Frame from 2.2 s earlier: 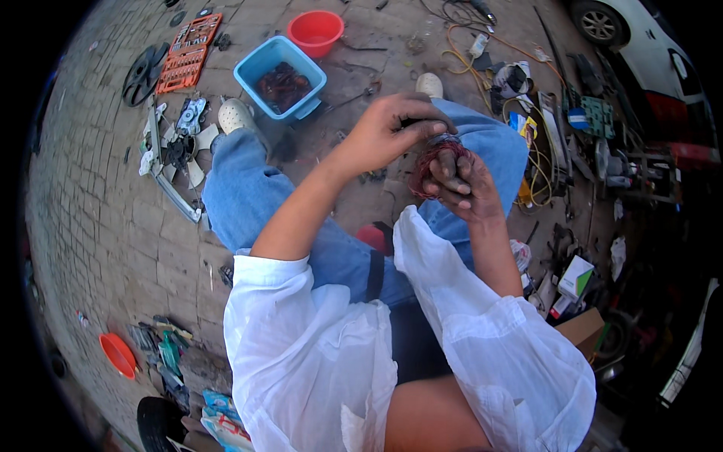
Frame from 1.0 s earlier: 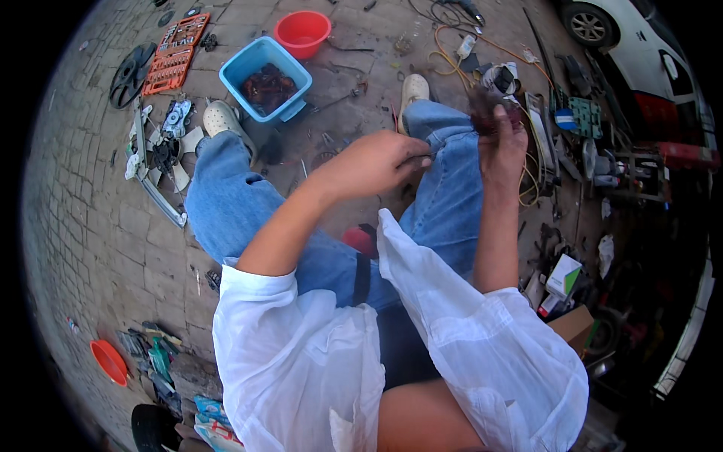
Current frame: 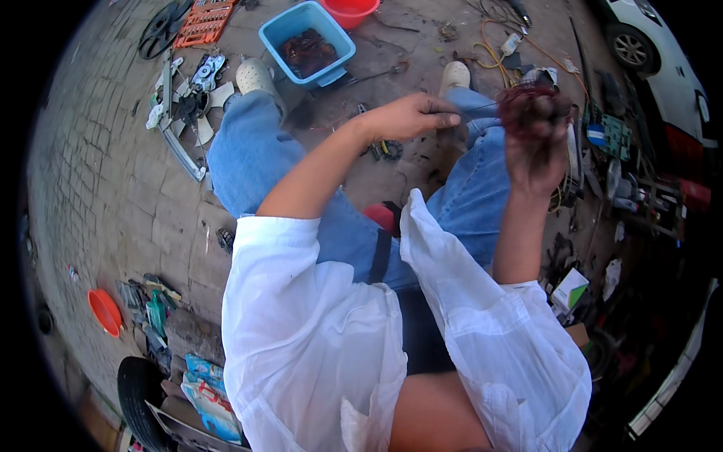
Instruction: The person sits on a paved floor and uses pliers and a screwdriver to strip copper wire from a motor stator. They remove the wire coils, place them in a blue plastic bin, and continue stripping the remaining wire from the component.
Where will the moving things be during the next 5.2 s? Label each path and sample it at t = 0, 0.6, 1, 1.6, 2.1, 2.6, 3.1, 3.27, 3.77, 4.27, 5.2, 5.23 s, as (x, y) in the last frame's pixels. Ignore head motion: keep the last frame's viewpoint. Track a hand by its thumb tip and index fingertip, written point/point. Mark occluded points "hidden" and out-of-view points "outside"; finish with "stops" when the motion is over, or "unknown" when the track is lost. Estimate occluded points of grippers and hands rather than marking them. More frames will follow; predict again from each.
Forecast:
coil of copper wire: (529, 111) (479, 109) (436, 161) (623, 100) (486, 120) (571, 101) (544, 68) (473, 98) (586, 87) (499, 98) (596, 87) (592, 87)
round motor stator: (371, 148) (362, 144) (341, 155) (353, 150) (346, 157) (351, 171) (336, 131) (325, 132) (347, 137) (346, 158) (387, 146) (390, 146)
left hand: (456, 124)/(454, 125) (434, 111)/(426, 105) (436, 133)/(425, 134) (441, 118)/(443, 120) (441, 115)/(445, 119) (464, 119)/(464, 136) (447, 87)/(448, 94) (442, 81)/(439, 93) (452, 90)/(447, 114) (442, 97)/(425, 114) (448, 112)/(425, 126) (448, 113)/(423, 127)
right hand: (560, 134)/(551, 103) (456, 119)/(449, 110) (425, 191)/(418, 195) (650, 130)/(654, 103) (469, 139)/(460, 123) (617, 166)/(614, 123) (519, 72)/(519, 59) (458, 113)/(446, 107) (666, 183)/(611, 57) (478, 150)/(476, 89) (610, 127)/(585, 48) (587, 123)/(573, 52)

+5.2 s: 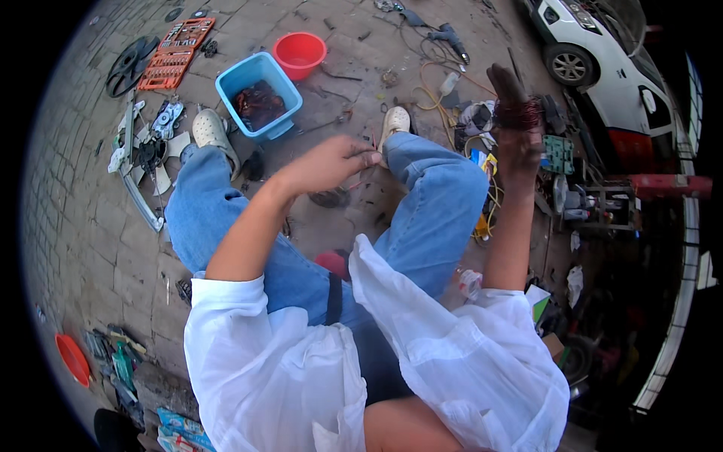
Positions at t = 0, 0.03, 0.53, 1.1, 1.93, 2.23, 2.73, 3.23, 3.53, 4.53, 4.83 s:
coil of copper wire: (517, 114) (513, 115) (425, 167) (397, 216) (340, 202) (340, 187) (370, 187) (383, 187) (399, 180) (405, 191) (398, 184)
round motor stator: (329, 197) (330, 196) (288, 201) (301, 195) (297, 207) (306, 207) (316, 194) (313, 186) (322, 185) (319, 210) (309, 222)
left hand: (382, 160)/(363, 174) (382, 161)/(361, 176) (379, 149)/(381, 165) (378, 180)/(369, 184) (322, 199)/(330, 193) (298, 222)/(306, 192) (316, 206)/(316, 187) (307, 198)/(304, 173) (314, 201)/(316, 177) (325, 222)/(313, 208) (316, 233)/(308, 217)
right hand: (531, 148)/(507, 79) (509, 149)/(496, 85) (480, 243)/(391, 167) (413, 257)/(387, 227) (331, 210)/(344, 213) (329, 195)/(332, 199) (360, 191)/(359, 199) (377, 177)/(371, 182) (389, 186)/(387, 191) (393, 192)/(392, 198) (397, 173)/(396, 178)

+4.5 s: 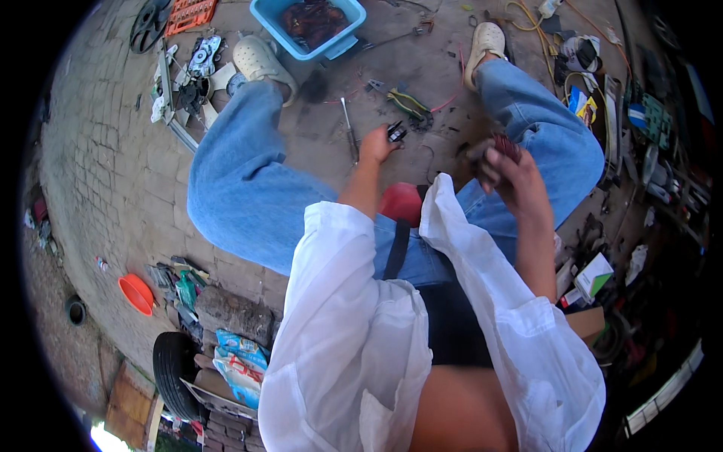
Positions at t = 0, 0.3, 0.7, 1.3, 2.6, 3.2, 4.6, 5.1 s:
coil of copper wire: (503, 153) (493, 133) (498, 143) (488, 193) (631, 234) (691, 236) (667, 224) (636, 196)
round motor stator: (395, 133) (384, 144) (400, 140) (404, 152) (441, 123) (384, 136) (385, 63) (398, 54)
left hand: (402, 147)/(389, 130) (391, 157)/(383, 138) (392, 163)/(387, 136) (415, 165)/(398, 139) (462, 157)/(464, 145) (420, 110)/(418, 106) (400, 31)/(390, 34) (393, 47)/(391, 46)
right hand: (487, 151)/(485, 157) (494, 120)/(492, 125) (491, 133)/(488, 137) (472, 191)/(467, 194) (652, 286)/(639, 272) (701, 252)/(705, 252) (671, 254)/(680, 229) (647, 213)/(646, 186)

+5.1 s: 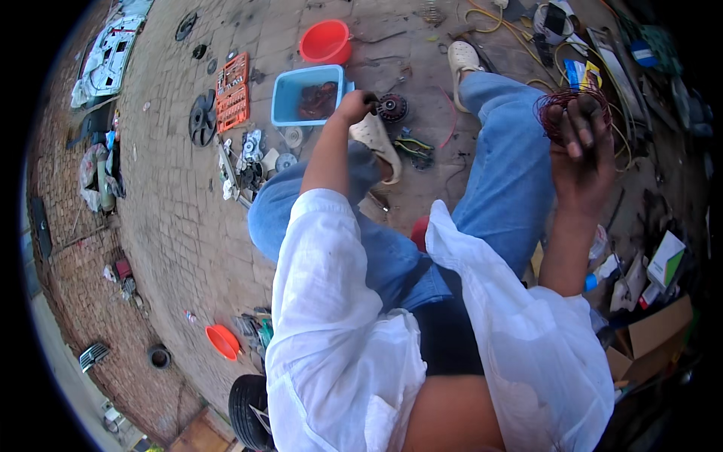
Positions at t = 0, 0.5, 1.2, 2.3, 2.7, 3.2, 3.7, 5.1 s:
coil of copper wire: (572, 116) (592, 46) (459, 60) (425, 50) (399, 135) (400, 53) (413, 71) (405, 61)
pliers with yellow-green handles: (412, 146) (412, 146) (412, 146) (412, 146) (412, 146) (412, 146) (412, 146) (400, 110)
left hand: (373, 106)/(374, 105) (434, 112)/(434, 115) (371, 100)/(377, 99) (405, 118)/(409, 122) (381, 125)/(383, 120) (388, 105)/(389, 98) (394, 93)/(397, 88) (410, 128)/(403, 106)
right hand: (600, 126)/(578, 95) (623, 62)/(620, 38) (449, 95)/(429, 54) (420, 74)/(426, 61) (402, 147)/(409, 145) (409, 31)/(395, 36) (408, 87)/(415, 79) (396, 64)/(396, 68)

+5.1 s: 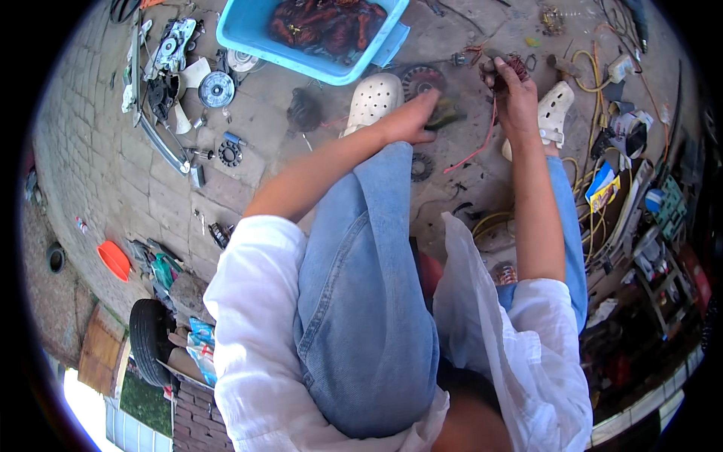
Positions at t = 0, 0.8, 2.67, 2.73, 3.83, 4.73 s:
coil of copper wire: (512, 71) (482, 45) (484, 51) (485, 51) (364, 106) (373, 54)
pliers with yellow-green handles: (444, 114) (438, 38) (438, 42) (439, 41) (394, 94) (382, 82)
left hand: (432, 132)/(443, 98) (430, 34)/(432, 24) (422, 38)/(421, 24) (427, 44)/(423, 29) (389, 140)/(364, 94) (358, 130)/(369, 63)
right hand: (497, 61)/(489, 63) (445, 51)/(460, 53) (451, 59)/(460, 54) (449, 61)/(460, 54) (344, 131)/(358, 132) (367, 98)/(366, 92)

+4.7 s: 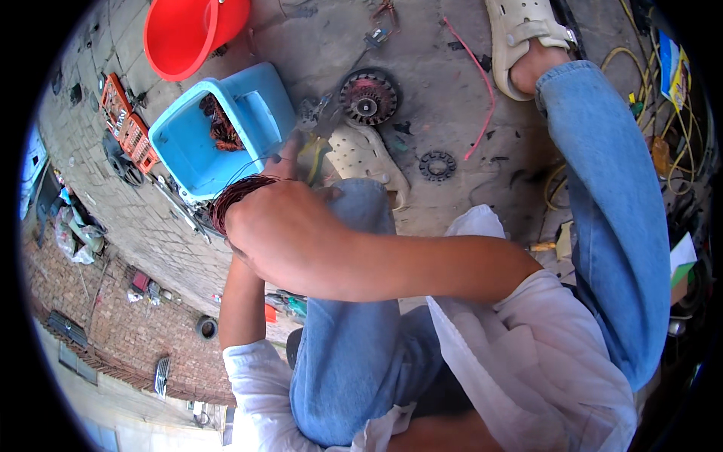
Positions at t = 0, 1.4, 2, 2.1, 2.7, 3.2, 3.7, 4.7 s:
coil of copper wire: (239, 198) (241, 204) (238, 196) (239, 198) (293, 189) (264, 210) (259, 225) (280, 227)
round motor stator: (368, 98) (368, 98) (368, 98) (368, 98) (430, 120) (383, 79) (379, 79) (377, 78)
pliers with yellow-green handles: (317, 138) (329, 131) (330, 136) (330, 137) (396, 162) (349, 120) (343, 114) (350, 125)
left hand: (329, 197)/(293, 133) (322, 192)/(305, 127) (306, 154)/(294, 131) (310, 160)/(297, 139) (396, 181)/(379, 164) (344, 157)/(328, 149) (321, 150)/(311, 134) (350, 157)/(341, 140)
right hand: (261, 242)/(261, 231) (256, 243)/(260, 231) (237, 216)/(255, 198) (239, 220)/(257, 202) (279, 224)/(301, 204) (256, 253)/(280, 239) (260, 259)/(270, 244) (283, 257)/(288, 236)

